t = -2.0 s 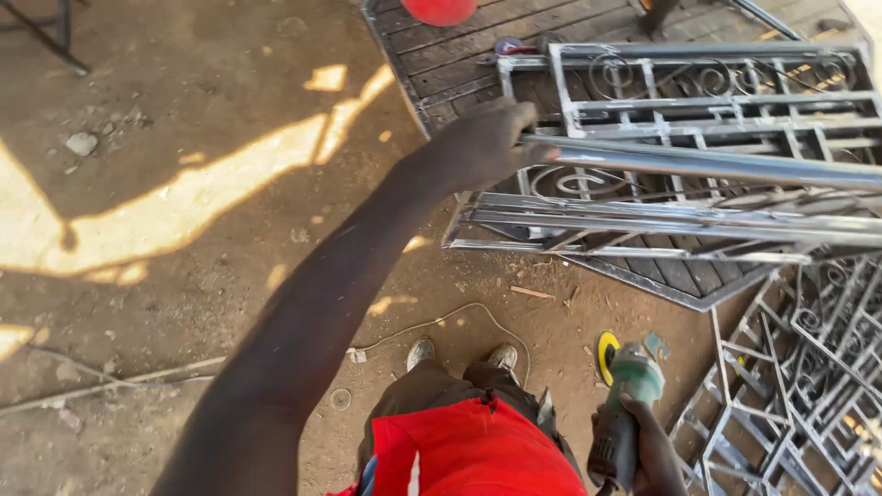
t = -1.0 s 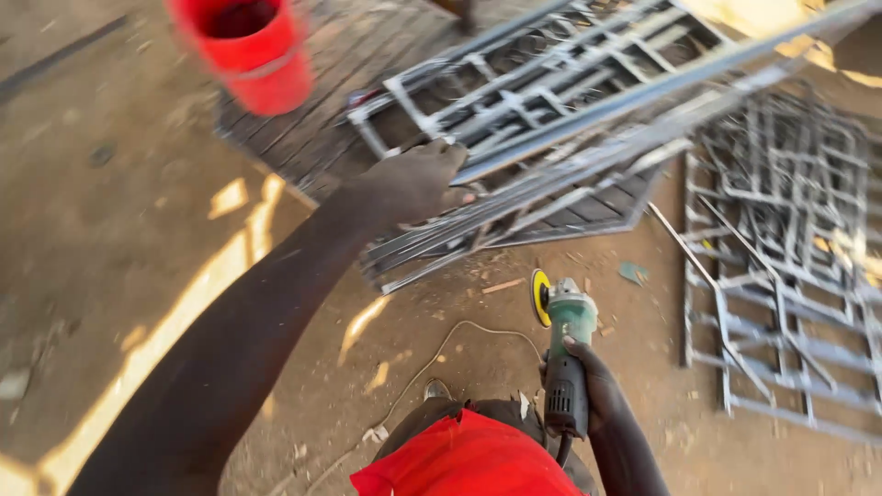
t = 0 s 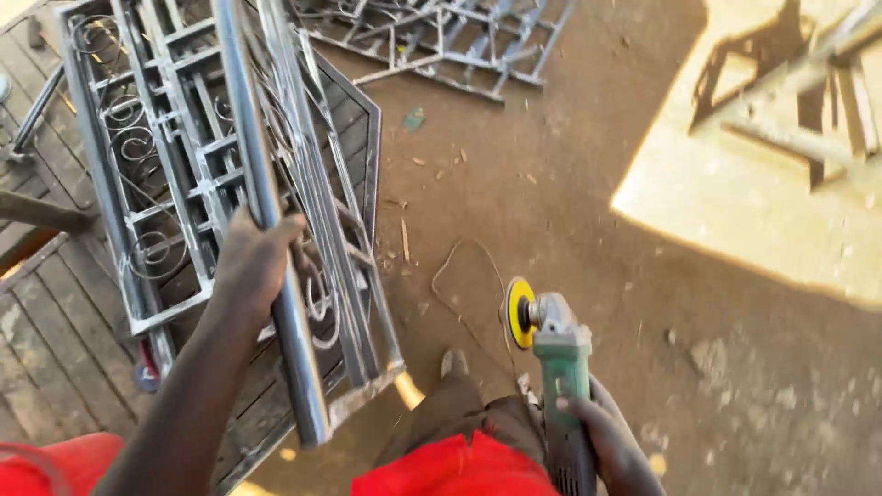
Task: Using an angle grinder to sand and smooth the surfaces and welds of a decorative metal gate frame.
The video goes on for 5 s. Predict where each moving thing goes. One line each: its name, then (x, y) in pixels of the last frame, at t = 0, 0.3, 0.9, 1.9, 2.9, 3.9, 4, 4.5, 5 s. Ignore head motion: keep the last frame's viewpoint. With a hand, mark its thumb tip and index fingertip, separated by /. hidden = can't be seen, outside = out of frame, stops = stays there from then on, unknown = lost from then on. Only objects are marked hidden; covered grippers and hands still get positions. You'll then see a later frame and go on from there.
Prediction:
green angle grinder with yellow disc: (561, 372) (544, 458) (430, 494) (355, 438) (311, 464) (291, 495) (293, 488) (306, 491) (275, 493)
decorative metal gate frame with round top rail: (287, 179) (300, 217) (315, 231) (297, 238) (286, 242) (272, 205) (277, 203) (258, 215) (239, 206)
left hand: (301, 218)/(285, 208) (311, 216)/(290, 210) (323, 213)/(325, 207) (292, 203)/(285, 208) (277, 222)/(272, 214) (284, 209)/(287, 203) (285, 206)/(288, 201) (263, 227)/(260, 218) (264, 219)/(262, 211)
right hand: (562, 404)/(556, 381) (539, 469)/(535, 465) outside/(420, 492) (340, 442)/(351, 427) (270, 484)/(299, 458) outside/(284, 488) outside/(286, 485) outside/(301, 483) outside/(272, 489)

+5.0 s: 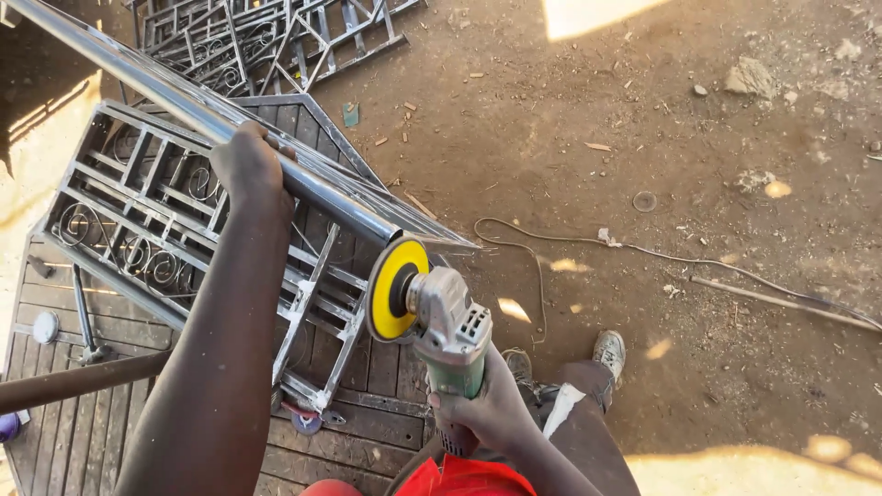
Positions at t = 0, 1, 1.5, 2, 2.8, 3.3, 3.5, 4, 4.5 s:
green angle grinder with yellow disc: (446, 350) (499, 350) (554, 254) (655, 46) outside outside outside outside outside
decorative metal gate frame with round top rail: (234, 141) (216, 157) (231, 147) (248, 132) (182, 70) outside outside outside outside
left hand: (260, 138)/(255, 136) (253, 156)/(241, 159) (253, 152)/(244, 156) (266, 175)/(258, 184) (200, 95)/(192, 138) outside/(99, 16) outside outside/(72, 1) outside
right hand: (435, 399)/(443, 353) (493, 388)/(492, 362) (562, 291)/(553, 275) (669, 75)/(656, 88) outside outside outside outside outside

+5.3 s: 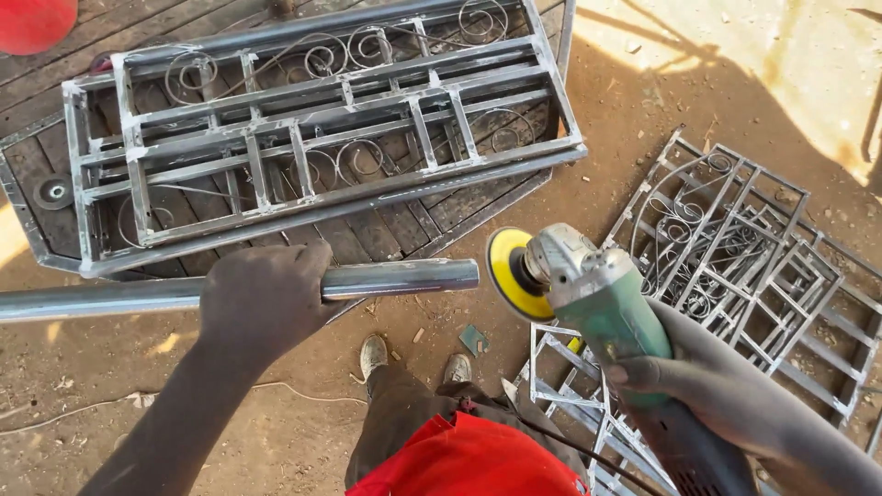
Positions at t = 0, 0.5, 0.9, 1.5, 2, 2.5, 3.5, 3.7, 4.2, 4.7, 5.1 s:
green angle grinder with yellow disc: (611, 324) (561, 354) (527, 336) (517, 318) (534, 320) (521, 311) (500, 299) (493, 305) (486, 317) stops
decorative metal gate frame with round top rail: (207, 295) (198, 268) (189, 264) (185, 260) (197, 263) (195, 262) (202, 238) (214, 236) (246, 231) (256, 219) (255, 218)
left hand: (337, 277)/(302, 284) (370, 275)/(300, 253) (352, 259)/(288, 243) (345, 247)/(284, 225) (331, 255)/(300, 235) (336, 255)/(298, 234) (344, 183)/(321, 206) (339, 172)/(324, 194) (326, 162)/(309, 178) (320, 161)/(295, 200) (319, 159)/(299, 197)
right hand: (610, 373)/(598, 338) (560, 425)/(552, 337) (526, 393)/(527, 323) (514, 371)/(511, 319) (522, 357)/(516, 325) (515, 338)/(506, 315) (502, 312)/(487, 317) (492, 306)/(480, 321) (488, 314)/(475, 328) (484, 305)/(472, 320) (485, 307)/(474, 321)

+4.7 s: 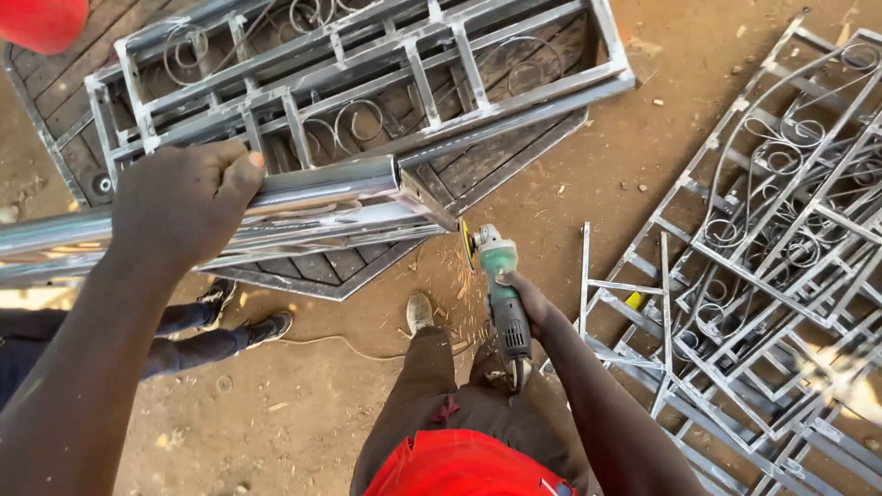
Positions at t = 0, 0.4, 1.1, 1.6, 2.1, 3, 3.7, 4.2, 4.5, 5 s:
green angle grinder with yellow disc: (500, 287) (502, 285) (502, 283) (503, 281) (491, 322) (424, 291) (420, 297) (416, 287) (414, 289) (385, 311)
decorative metal gate frame with round top rail: (186, 234) (190, 231) (199, 227) (192, 248) (185, 254) (208, 227) (221, 219) (222, 209) (222, 214) (209, 215)
left hand: (249, 157)/(236, 202) (251, 154)/(245, 197) (256, 152)/(253, 178) (254, 165)/(254, 194) (333, 123)/(313, 180) (184, 146)/(181, 183) (181, 135)/(153, 196) (184, 128)/(178, 174) (187, 126)/(169, 182) (185, 130)/(165, 187)
right hand: (499, 280)/(487, 294) (500, 281)/(490, 295) (502, 293)/(496, 291) (505, 312)/(493, 287) (482, 334)/(479, 323) (423, 285)/(411, 296) (414, 298)/(413, 303) (407, 287)/(411, 285) (404, 291)/(407, 288) (381, 314)/(381, 315)

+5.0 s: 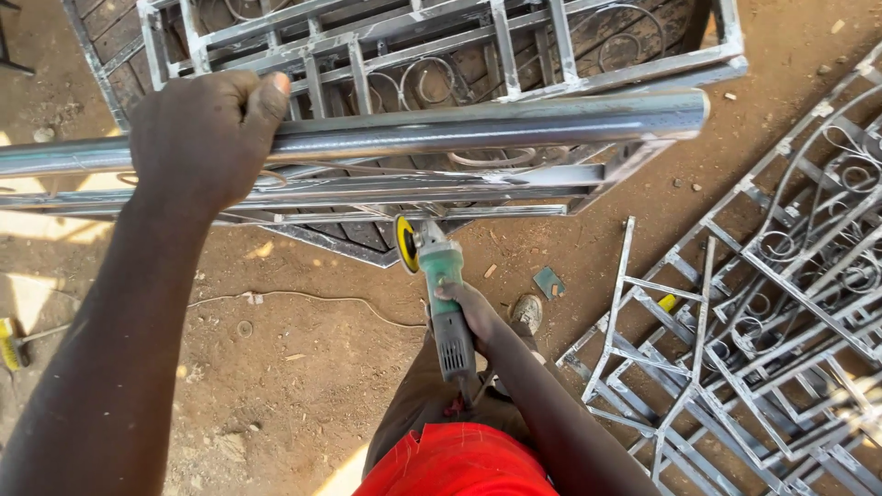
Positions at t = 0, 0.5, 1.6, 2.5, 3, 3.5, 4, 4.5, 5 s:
green angle grinder with yellow disc: (442, 292) (422, 275) (417, 269) (418, 278) (431, 315) (350, 294) (320, 284) (324, 281) (318, 288)
decorative metal gate frame with round top rail: (296, 174) (288, 175) (290, 168) (302, 167) (297, 189) (226, 216) (161, 215) (170, 227) (192, 223)
left hand: (285, 77)/(254, 138) (289, 77)/(254, 133) (295, 83)/(262, 133) (295, 77)/(260, 129) (401, 167)/(332, 139) (17, 167)/(28, 199) (56, 168)/(32, 193) (61, 170)/(33, 197) (70, 155)/(32, 189)
right hand: (440, 295)/(437, 294) (418, 277)/(411, 286) (413, 270)/(407, 278) (414, 281)/(407, 288) (426, 316)/(422, 321) (345, 295)/(338, 311) (320, 279)/(311, 291) (321, 269)/(314, 285) (315, 276)/(306, 291)

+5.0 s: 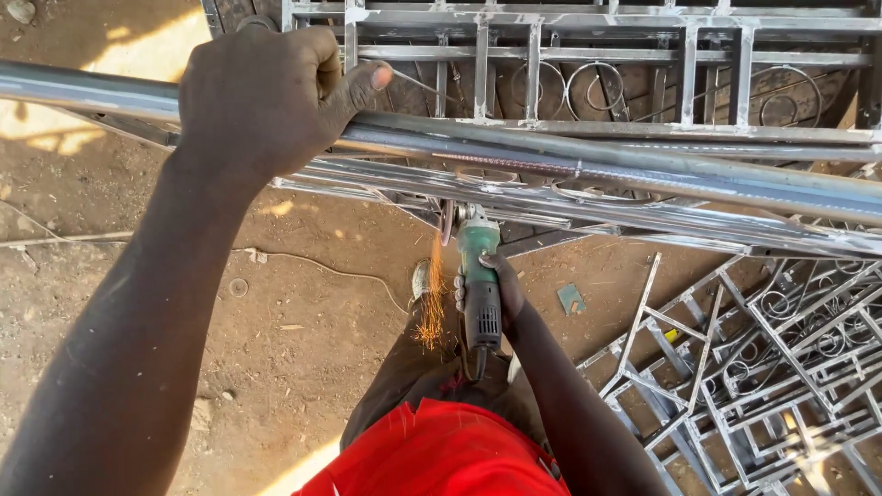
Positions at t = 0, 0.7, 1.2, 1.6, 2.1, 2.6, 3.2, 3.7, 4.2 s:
green angle grinder with yellow disc: (478, 271) (490, 276) (476, 274) (476, 271) (453, 295) (420, 270) stops
decorative metal gate frame with round top rail: (489, 186) (507, 184) (512, 181) (510, 182) (511, 187) (506, 199) (506, 193) (507, 186) (510, 179)
left hand: (389, 74)/(315, 100) (383, 76)/(315, 104) (378, 66)/(308, 95) (379, 68)/(311, 98) (375, 62)/(308, 101) (383, 82)/(312, 114) (392, 78)/(314, 108) (388, 64)/(318, 97) (388, 60)/(316, 91)
right hand: (481, 259)/(461, 272) (492, 263)/(473, 274) (470, 276)/(464, 274) (470, 270)/(470, 263) (452, 300)/(444, 299) (420, 265)/(410, 272) (417, 262)/(407, 270) (410, 268)/(408, 270) (409, 268)/(409, 268)

